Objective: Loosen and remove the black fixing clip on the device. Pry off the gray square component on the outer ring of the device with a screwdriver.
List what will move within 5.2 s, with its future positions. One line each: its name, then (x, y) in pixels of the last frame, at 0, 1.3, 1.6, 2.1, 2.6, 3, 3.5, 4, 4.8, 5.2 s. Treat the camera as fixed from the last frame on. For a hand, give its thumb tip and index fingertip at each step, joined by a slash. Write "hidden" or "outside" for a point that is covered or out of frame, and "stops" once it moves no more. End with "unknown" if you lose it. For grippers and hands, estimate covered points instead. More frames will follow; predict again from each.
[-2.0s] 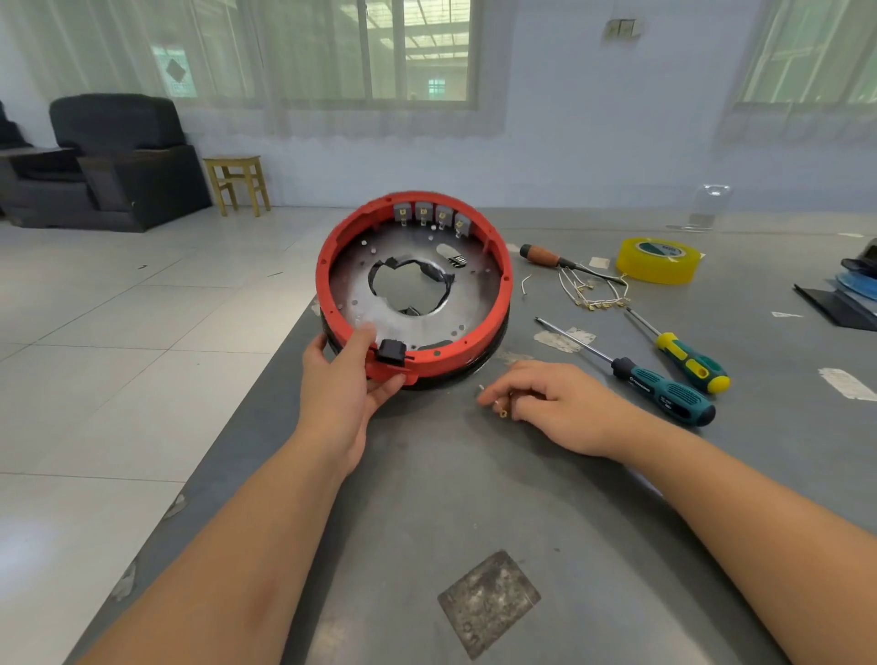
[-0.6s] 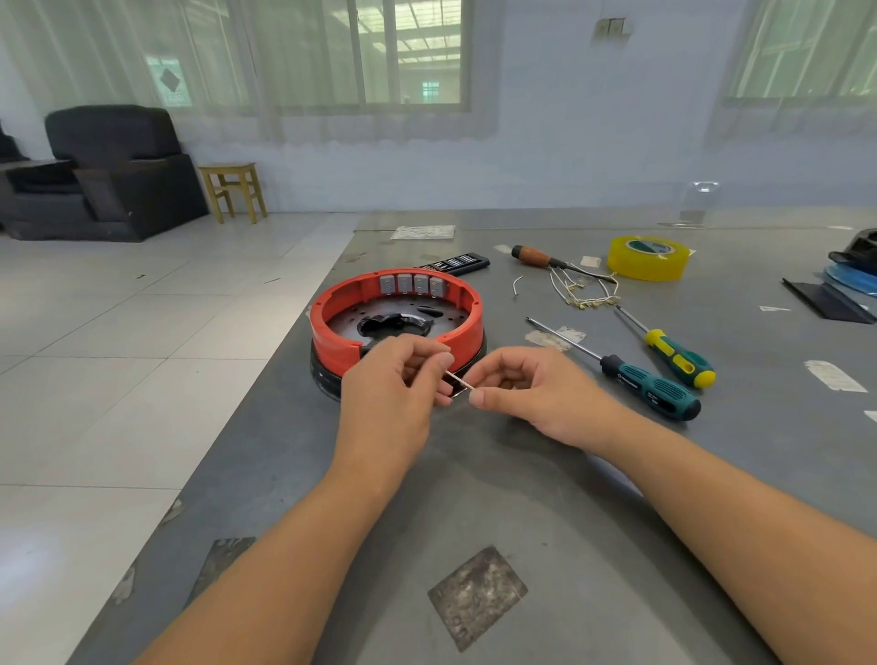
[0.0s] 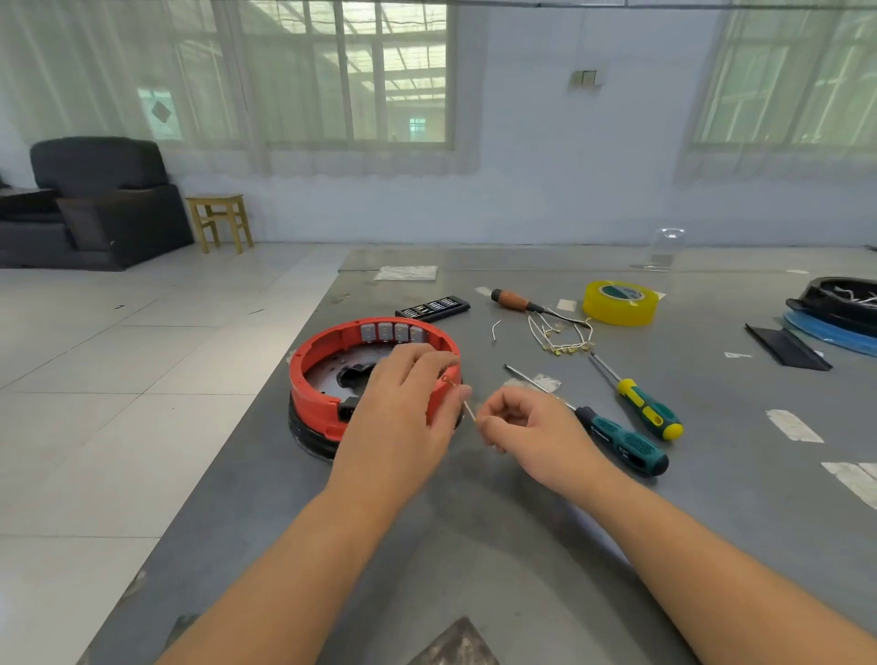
round red and black device: (373, 384) (372, 387) (371, 386) (373, 381) (386, 389) (396, 393) (394, 394) (409, 409) (415, 418) (416, 414)
short white wire: (470, 411) hidden (508, 330) stops
black fixing clip: (348, 409) (347, 415) (347, 413) (362, 413) (378, 413) (402, 417) (406, 419) (414, 437) (411, 449) (414, 445)
gray square component: (401, 332) (398, 329) (397, 332) (400, 336) (402, 338) (401, 340) (399, 342) (413, 354) (418, 360) (420, 358)
left hand: (456, 387)/(452, 366) (444, 394)/(432, 403) (443, 390)/(429, 365) (404, 402)/(412, 376) (373, 424)/(371, 403) (397, 418)/(395, 413) (401, 424)/(386, 424) (377, 419)/(394, 433) (352, 411)/(362, 383) (345, 404)/(357, 384)
right hand: (481, 425)/(477, 429) (510, 330)/(512, 334) (467, 349)/(452, 351) (461, 414)/(444, 368) (470, 405)/(462, 359) (486, 408)/(473, 356) (471, 396)/(459, 364) (434, 410)/(434, 436) (348, 378)/(389, 430) (358, 383)/(381, 414)

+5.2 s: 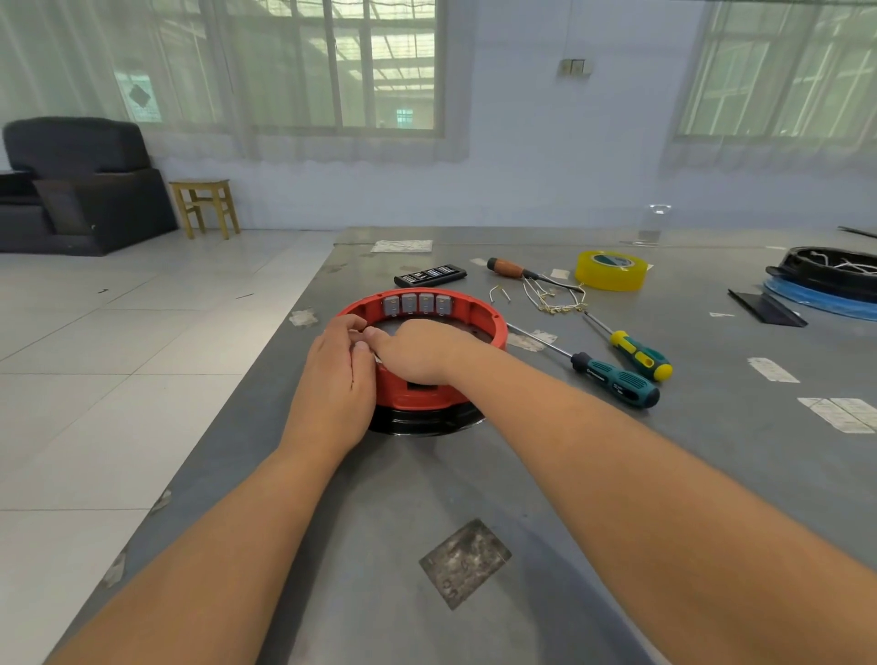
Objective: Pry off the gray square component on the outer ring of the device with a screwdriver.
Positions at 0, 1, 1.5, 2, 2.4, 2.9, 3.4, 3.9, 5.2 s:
black fixing clip: (421, 385) (423, 376) (424, 371) (425, 374) (418, 379) (420, 377) (425, 372) (431, 368) (434, 373)
left hand: (356, 340)/(367, 325) (354, 346)/(368, 329) (409, 373)/(415, 344) (429, 377)/(442, 352) (394, 379)/(396, 380) (393, 383)/(399, 373) (399, 379)/(398, 382) (396, 381)/(395, 380) (450, 321)/(443, 342)
right hand: (367, 324)/(388, 359) (364, 335)/(401, 370) (462, 352)/(453, 369) (449, 372)/(448, 367) (417, 387)/(410, 356) (416, 376)/(436, 370) (424, 374)/(440, 376) (413, 368)/(428, 354) (480, 340)/(475, 357)

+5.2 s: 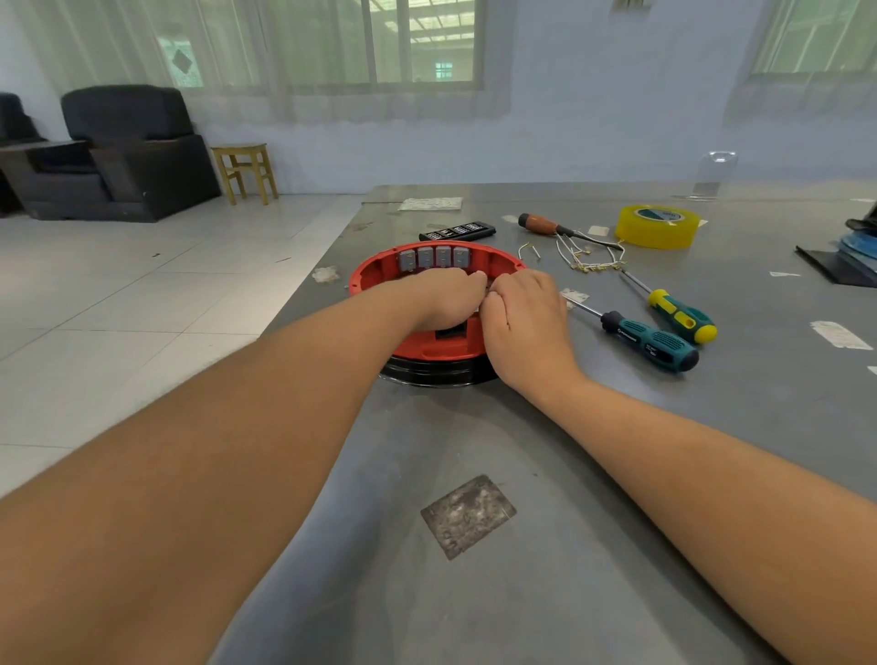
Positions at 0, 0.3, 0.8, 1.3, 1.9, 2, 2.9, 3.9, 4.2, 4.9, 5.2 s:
round red and black device: (438, 310) (439, 311) (439, 311) (440, 311) (441, 311) (442, 312) (442, 312) (432, 299) (431, 297) (424, 308) (412, 318)
black fixing clip: (451, 330) (450, 330) (449, 330) (456, 305) (456, 298) (457, 302) (500, 279) (543, 259) (546, 270) stops
gray square component: (443, 256) (443, 256) (444, 256) hidden hidden hidden hidden (431, 242) (430, 241) (456, 253) (466, 265)
left hand: (468, 275)/(463, 299) (474, 265)/(459, 280) (453, 266)/(453, 273) (474, 224)/(463, 294) (474, 199)/(463, 290) (474, 207)/(464, 294) (495, 275)/(479, 278) (491, 305)/(464, 328) (494, 308)/(464, 329) (427, 312)/(430, 321) (471, 344)/(450, 340)
right hand: (497, 294)/(492, 313) (496, 293)/(494, 317) (497, 294)/(495, 319) (493, 289)/(485, 305) (453, 303)/(463, 298) (448, 304)/(461, 293) (489, 290)/(500, 264) (545, 267)/(541, 258) (548, 272)/(546, 264) (501, 271)/(492, 283) (519, 272)/(493, 305)

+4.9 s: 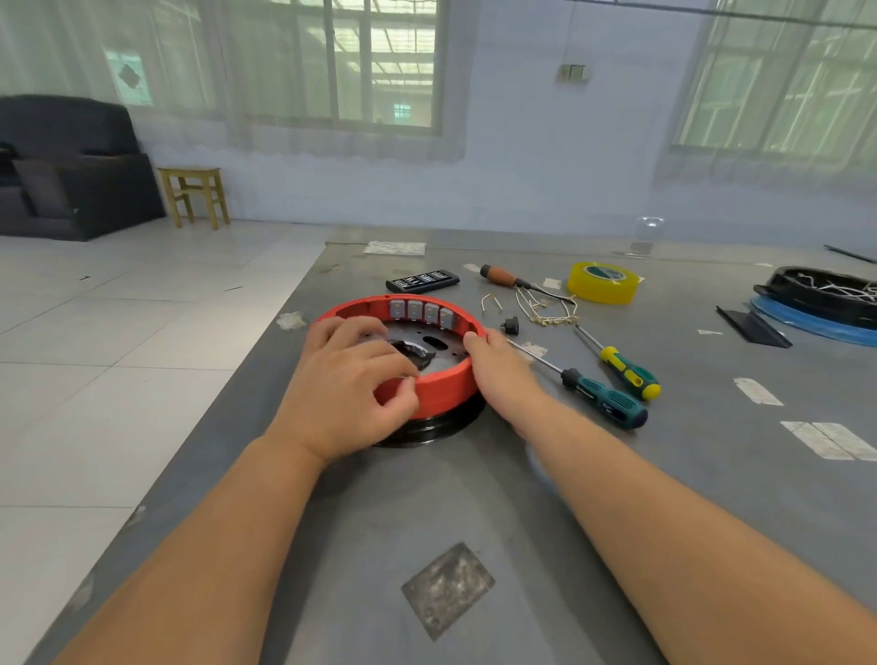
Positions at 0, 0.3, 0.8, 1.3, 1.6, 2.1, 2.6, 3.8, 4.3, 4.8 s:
round red and black device: (400, 366) (388, 377) (398, 400) (391, 375) (387, 366) (387, 361) (387, 365) (377, 362) stops
teal and black screwdriver: (582, 385) (582, 385) (582, 385) (582, 385) (562, 372) (552, 353) (517, 409) (550, 413) (547, 416) (542, 408)
gray square component: (432, 314) (441, 326) (442, 361) (443, 398) (413, 391) (402, 385) (403, 388) (418, 380) stops
left hand: (405, 375)/(406, 381) (448, 406)/(425, 399) (349, 359)/(352, 398) (424, 399)/(422, 377) (385, 382)/(398, 363) (374, 373)/(374, 336) (364, 367)/(379, 351) (381, 378)/(382, 349) (375, 367)/(389, 352) (376, 371)/(388, 355)
right hand: (472, 330)/(463, 339) (490, 334)/(465, 362) (490, 410)/(461, 358) (438, 431)/(446, 355) (558, 378)/(558, 345) (564, 363)/(556, 349) (500, 418)/(508, 410) (523, 410)/(565, 431) (517, 413)/(564, 434) (513, 406)/(563, 426)

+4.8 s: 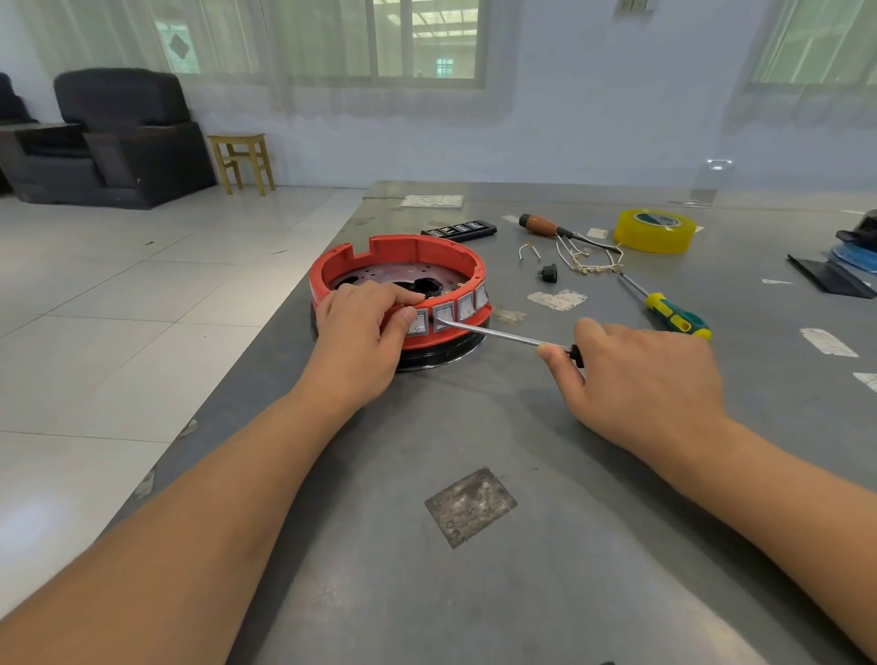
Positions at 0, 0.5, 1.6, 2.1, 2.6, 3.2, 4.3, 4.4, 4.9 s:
teal and black screwdriver: (577, 354) (561, 321) (588, 353) (579, 356) (565, 337) (546, 315) (608, 323) (605, 330) (620, 349)
left hand: (405, 306)/(417, 292) (402, 300)/(421, 299) (408, 317)/(426, 300) (407, 318)/(432, 307) (408, 316)/(428, 313) (413, 316)/(432, 315) (414, 320)/(430, 308) stops
right hand: (542, 340)/(596, 363) (556, 285)/(579, 324) (557, 343)/(599, 355) (542, 348)/(587, 361) (526, 333)/(571, 342) (514, 320)/(549, 318) (600, 310)/(628, 326) (593, 317)/(621, 329) (447, 364)/(468, 320)

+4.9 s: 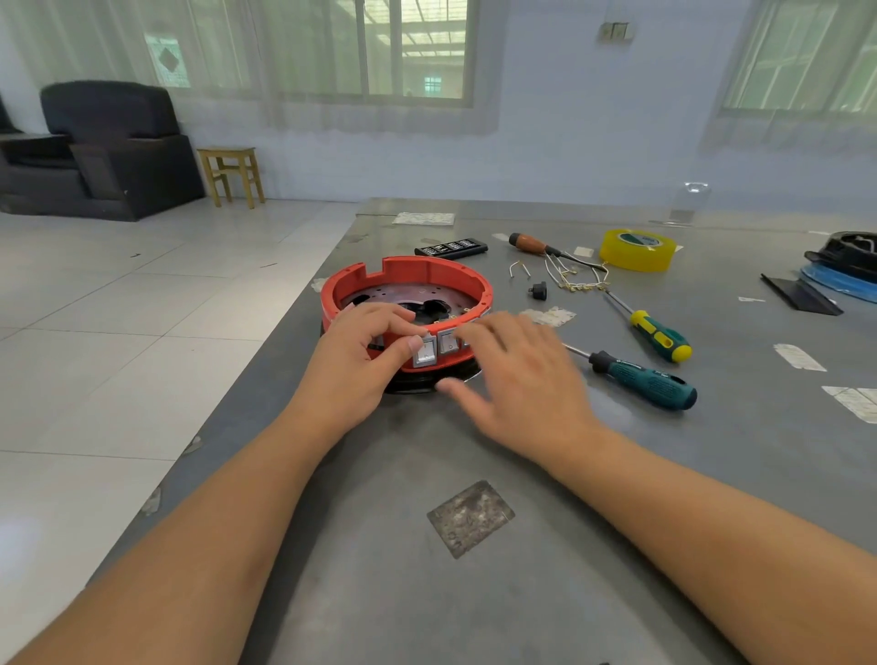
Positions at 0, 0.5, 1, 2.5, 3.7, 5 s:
teal and black screwdriver: (610, 366) (610, 366) (610, 366) (610, 366) (610, 366) (568, 358)
gray square component: (447, 343) (429, 348) (452, 335) hidden (535, 284) (535, 284)
left hand: (414, 339)/(424, 331) (402, 324)/(417, 315) (449, 357)/(457, 321) (466, 316)/(442, 329) (462, 320)/(442, 309) (412, 321)/(415, 307)
right hand: (445, 380)/(465, 338) (413, 364)/(437, 340) (449, 339)/(455, 332) (548, 303)/(557, 299) (557, 313)/(571, 312) (545, 348)/(556, 361)

